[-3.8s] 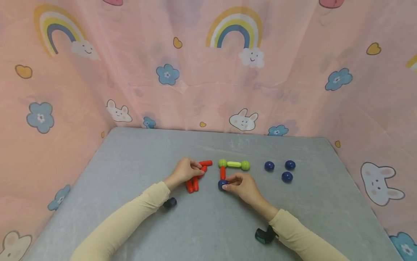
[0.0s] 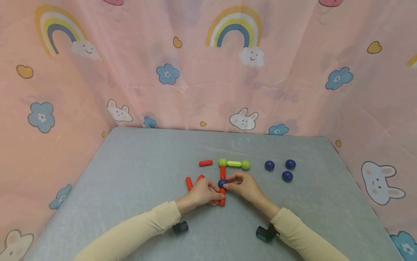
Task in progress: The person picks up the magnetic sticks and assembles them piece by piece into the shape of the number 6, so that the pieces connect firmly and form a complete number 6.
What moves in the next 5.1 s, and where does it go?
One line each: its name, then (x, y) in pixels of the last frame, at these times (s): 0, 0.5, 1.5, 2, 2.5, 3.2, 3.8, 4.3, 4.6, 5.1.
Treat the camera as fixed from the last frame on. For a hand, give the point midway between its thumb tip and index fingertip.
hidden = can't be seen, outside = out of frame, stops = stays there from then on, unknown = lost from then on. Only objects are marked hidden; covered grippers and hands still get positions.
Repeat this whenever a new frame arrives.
dark blue magnetic ball: (269, 165) (269, 165) (269, 165) (269, 165) (269, 165) (269, 166) (267, 167) (258, 176) (250, 187) (235, 204)
right hand: (230, 183) (230, 183) (234, 179) (260, 160) (274, 157) (272, 162) (270, 163) (263, 173) (255, 183) (241, 201)

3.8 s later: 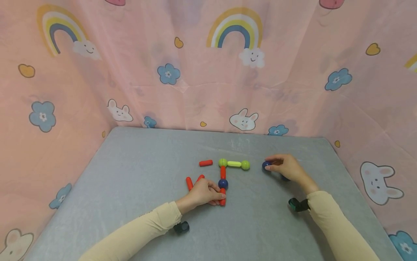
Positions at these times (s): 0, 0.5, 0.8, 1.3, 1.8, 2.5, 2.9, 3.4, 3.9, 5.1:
dark blue magnetic ball: (267, 167) (259, 176) (250, 187) (235, 204) (225, 212) stops
left hand: (228, 194) (229, 194) (228, 194) (229, 194) (229, 194) (229, 195) (229, 195) (228, 196) (226, 206) (228, 209)
right hand: (270, 163) (263, 173) (255, 183) (241, 200) (232, 209) (231, 208) (231, 208) (231, 207) (239, 180) (214, 158)

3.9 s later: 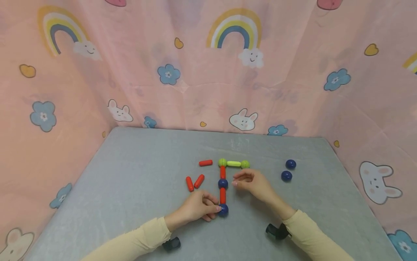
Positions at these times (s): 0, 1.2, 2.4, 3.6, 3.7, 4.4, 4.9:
red magnetic stick: (206, 162) (206, 162) (205, 162) (213, 165) (215, 167) (236, 182) (238, 185)
right hand: (238, 180) (214, 157) (213, 161) (222, 164) (224, 166) (245, 182) (247, 185)

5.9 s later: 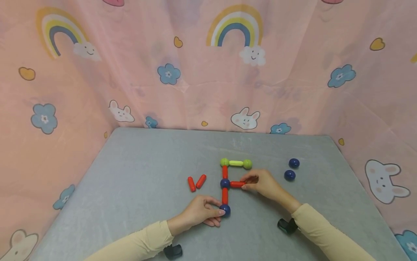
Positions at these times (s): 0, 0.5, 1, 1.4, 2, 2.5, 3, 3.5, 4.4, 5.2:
red magnetic stick: (201, 181) (201, 181) (201, 181) (201, 181) (201, 182) (201, 182) (201, 179) (208, 172) (242, 196) (240, 210)
right hand: (247, 184) (247, 183) (234, 173) (215, 171) (208, 177) (208, 179) (210, 176) (217, 170) (250, 195) (248, 209)

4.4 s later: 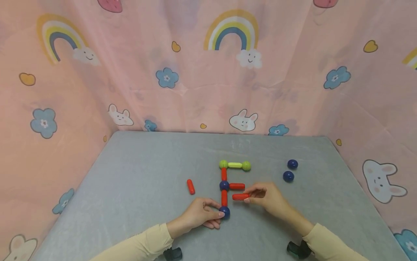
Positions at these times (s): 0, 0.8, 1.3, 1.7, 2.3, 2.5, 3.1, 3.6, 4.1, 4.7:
red magnetic stick: (240, 196) (239, 212) stops
left hand: (229, 211) (230, 211) (230, 211) (230, 212) (227, 200) (231, 191) (242, 184) (242, 184) stops
right hand: (249, 196) (247, 210) (247, 210) (248, 211) (266, 191) (280, 179) (297, 172) stops

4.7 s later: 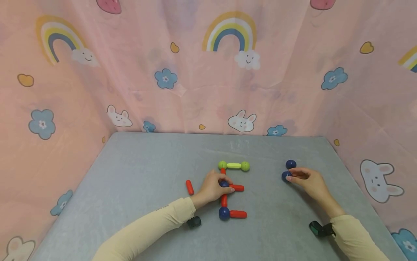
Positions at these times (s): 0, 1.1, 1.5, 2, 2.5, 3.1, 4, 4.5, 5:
dark blue magnetic ball: (287, 177) (267, 180) (260, 182) (253, 186) (250, 188) stops
left hand: (239, 187) (238, 186) (238, 186) (238, 186) (238, 186) (238, 187) (203, 176) (196, 184) (197, 184)
right hand: (293, 173) (273, 177) (266, 179) (259, 183) (255, 184) stops

